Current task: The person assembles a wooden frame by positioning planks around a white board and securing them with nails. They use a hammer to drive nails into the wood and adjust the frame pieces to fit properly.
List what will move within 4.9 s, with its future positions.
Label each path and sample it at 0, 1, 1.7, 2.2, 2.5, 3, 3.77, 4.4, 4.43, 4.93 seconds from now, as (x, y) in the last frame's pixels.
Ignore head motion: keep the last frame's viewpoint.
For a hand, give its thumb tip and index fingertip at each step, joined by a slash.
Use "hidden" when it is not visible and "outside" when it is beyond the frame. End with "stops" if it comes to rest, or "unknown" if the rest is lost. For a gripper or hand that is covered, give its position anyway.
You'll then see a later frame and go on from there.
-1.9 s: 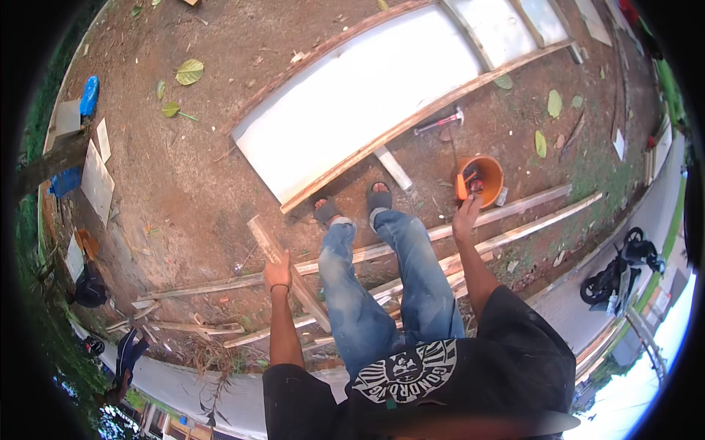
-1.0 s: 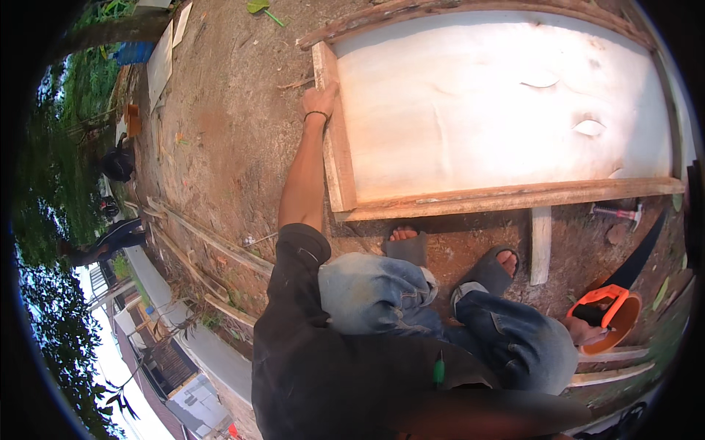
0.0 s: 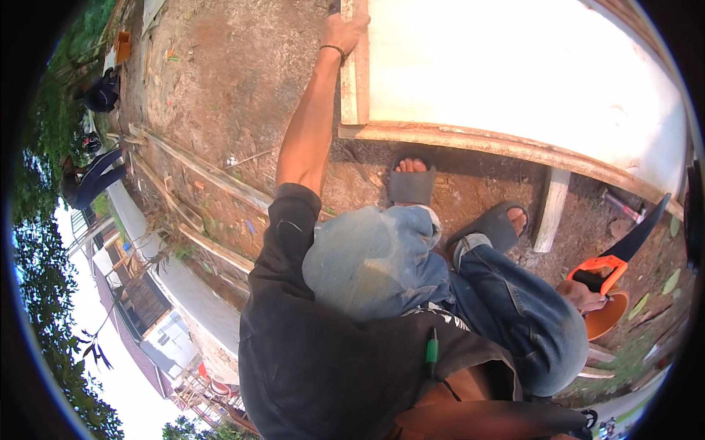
short wooden plank: (355, 49) (353, 35) (360, 28) (343, 32) (352, 31) (347, 35) (362, 28) (389, 36) stops
hand saw with orange handle: hidden hidden (606, 234) (610, 228) (621, 216) stops
left hand: (370, 20)/(355, 25) (366, 18)/(354, 21) (368, 22)/(339, 19) (355, 28)/(347, 31) (365, 23)/(354, 22) (318, 39)/(342, 43) (290, 9)/(302, 22) outside outside outside

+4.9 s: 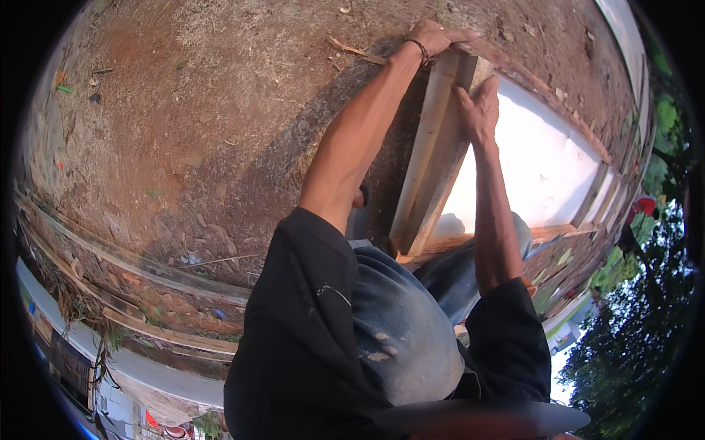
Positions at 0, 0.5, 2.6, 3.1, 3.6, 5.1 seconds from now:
short wooden plank: (444, 154) (435, 150) (418, 205) (422, 191) (419, 161) (419, 161)
left hand: (472, 40)/(460, 39) (475, 46)/(440, 42) unknown
right hand: (449, 85)/(475, 86) (440, 84)/(463, 85) (393, 249)/(415, 228) (392, 244)/(414, 229) (405, 231)/(435, 209) (496, 305)/(494, 304)

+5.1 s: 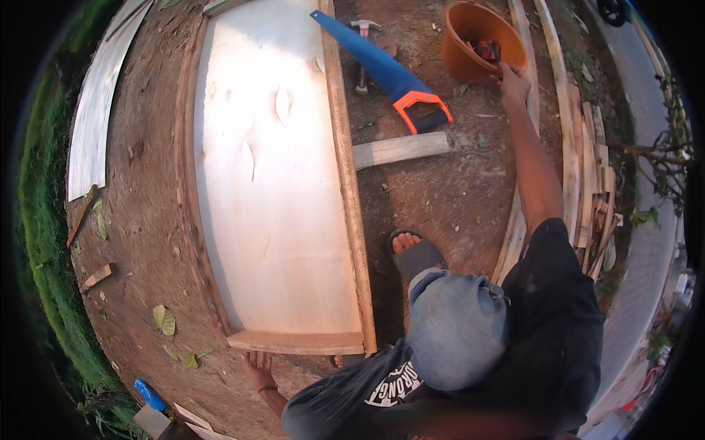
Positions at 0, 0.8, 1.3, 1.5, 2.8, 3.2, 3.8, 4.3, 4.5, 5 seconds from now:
orange bucket: (483, 44) (497, 138) stops
red-handled claw hammer: (363, 53) (363, 53) (363, 53) (363, 53) (363, 53) (363, 53) (365, 52) (394, 44) (398, 54) (187, 370)
metal nail: hidden hidden hidden hidden (502, 126) hidden hidden hidden hidden (209, 331)
left hand: (238, 357)/(246, 350) (234, 343)/(239, 343) (226, 348)/(229, 350) (224, 348)/(226, 350) (234, 347)/(236, 348) (250, 359)/(250, 360) (266, 370)/(266, 375) (259, 370)/(257, 374) (245, 382)/(243, 379) (222, 366)/(234, 330)
right hand: (497, 63)/(499, 66) (498, 135)/(490, 122) (486, 146)/(482, 141) (488, 148)/(486, 144) (500, 125)/(488, 110) (370, 95)/(374, 97) (366, 69)/(383, 67) (413, 12)/(428, 10) outside (206, 333)/(198, 323)

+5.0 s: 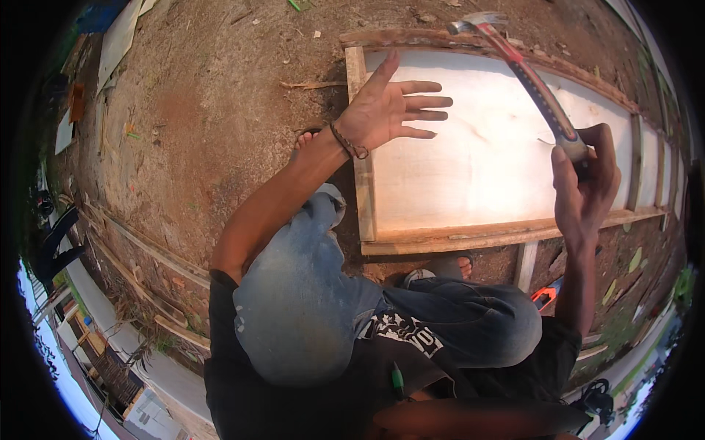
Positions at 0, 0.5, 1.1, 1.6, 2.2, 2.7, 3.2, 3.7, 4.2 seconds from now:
red-handled claw hammer: (527, 77) (275, 75) (251, 54) (263, 71) outside outside outside outside outside
metal nail: (546, 142) hidden hidden (236, 109) (309, 4) (330, 14) (330, 12) (330, 14) (317, 18)
left hand: (382, 59)/(429, 91) (286, 84)/(285, 91) (327, 89)/(326, 96) (254, 114)/(260, 121) (349, 19)/(357, 28) (372, 40)/(374, 53) (372, 43)/(375, 53) (372, 45)/(375, 53) (363, 46)/(360, 47)
right hand: (556, 148)/(568, 145) (344, 100)/(337, 81) (308, 65)/(312, 67) (285, 100)/(297, 88) (432, 18)/(438, 27) (404, 2)/(412, 8) (400, 1)/outside outside outside

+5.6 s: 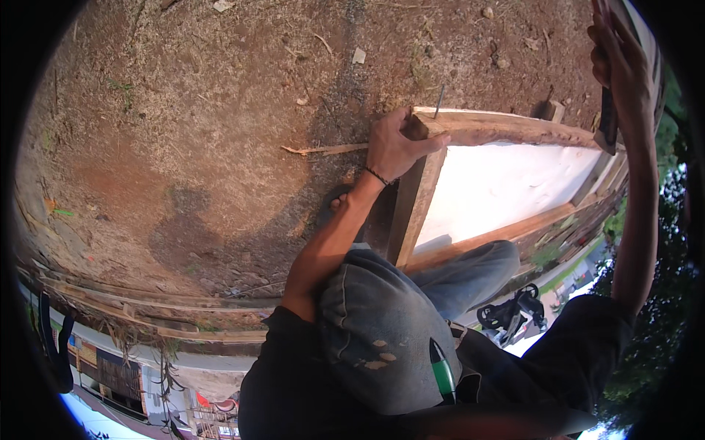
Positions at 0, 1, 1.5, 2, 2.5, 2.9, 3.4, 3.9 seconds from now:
red-handled claw hammer: (605, 49) (541, 57) (619, 65) (494, 115) (544, 55) (602, 50) (600, 83) (499, 132)
left hand: (445, 140)/(420, 130) (447, 143)/(420, 136) (450, 148)/(422, 139) (447, 149)/(423, 137) (445, 149)/(422, 135) (443, 152)/(418, 142) (446, 154)/(420, 141) (443, 160)/(419, 146)
right hand: (578, 37)/(570, 15) (564, 84)/(553, 64) (603, 46)/(597, 24) (547, 115)/(547, 102) (573, 105)/(578, 104) (579, 89)/(589, 97) (568, 108)/(574, 113) (552, 153)/(560, 139)

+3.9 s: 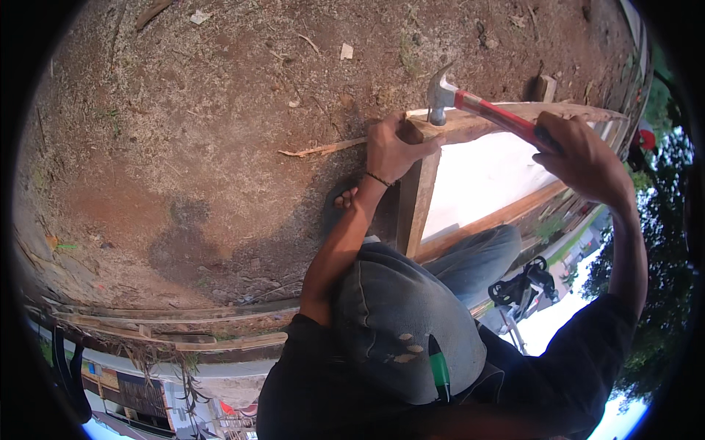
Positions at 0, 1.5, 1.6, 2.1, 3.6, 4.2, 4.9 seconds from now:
red-handled claw hammer: (496, 115) (579, 54) (618, 49) (532, 94) (574, 78) (595, 51) (522, 109)
right hand: (550, 133)/(557, 119) (580, 118)/(587, 117) (598, 93)/(606, 98) (545, 143)/(551, 143) (564, 115)/(570, 119) (597, 105)/(601, 96) (573, 151)/(570, 138)

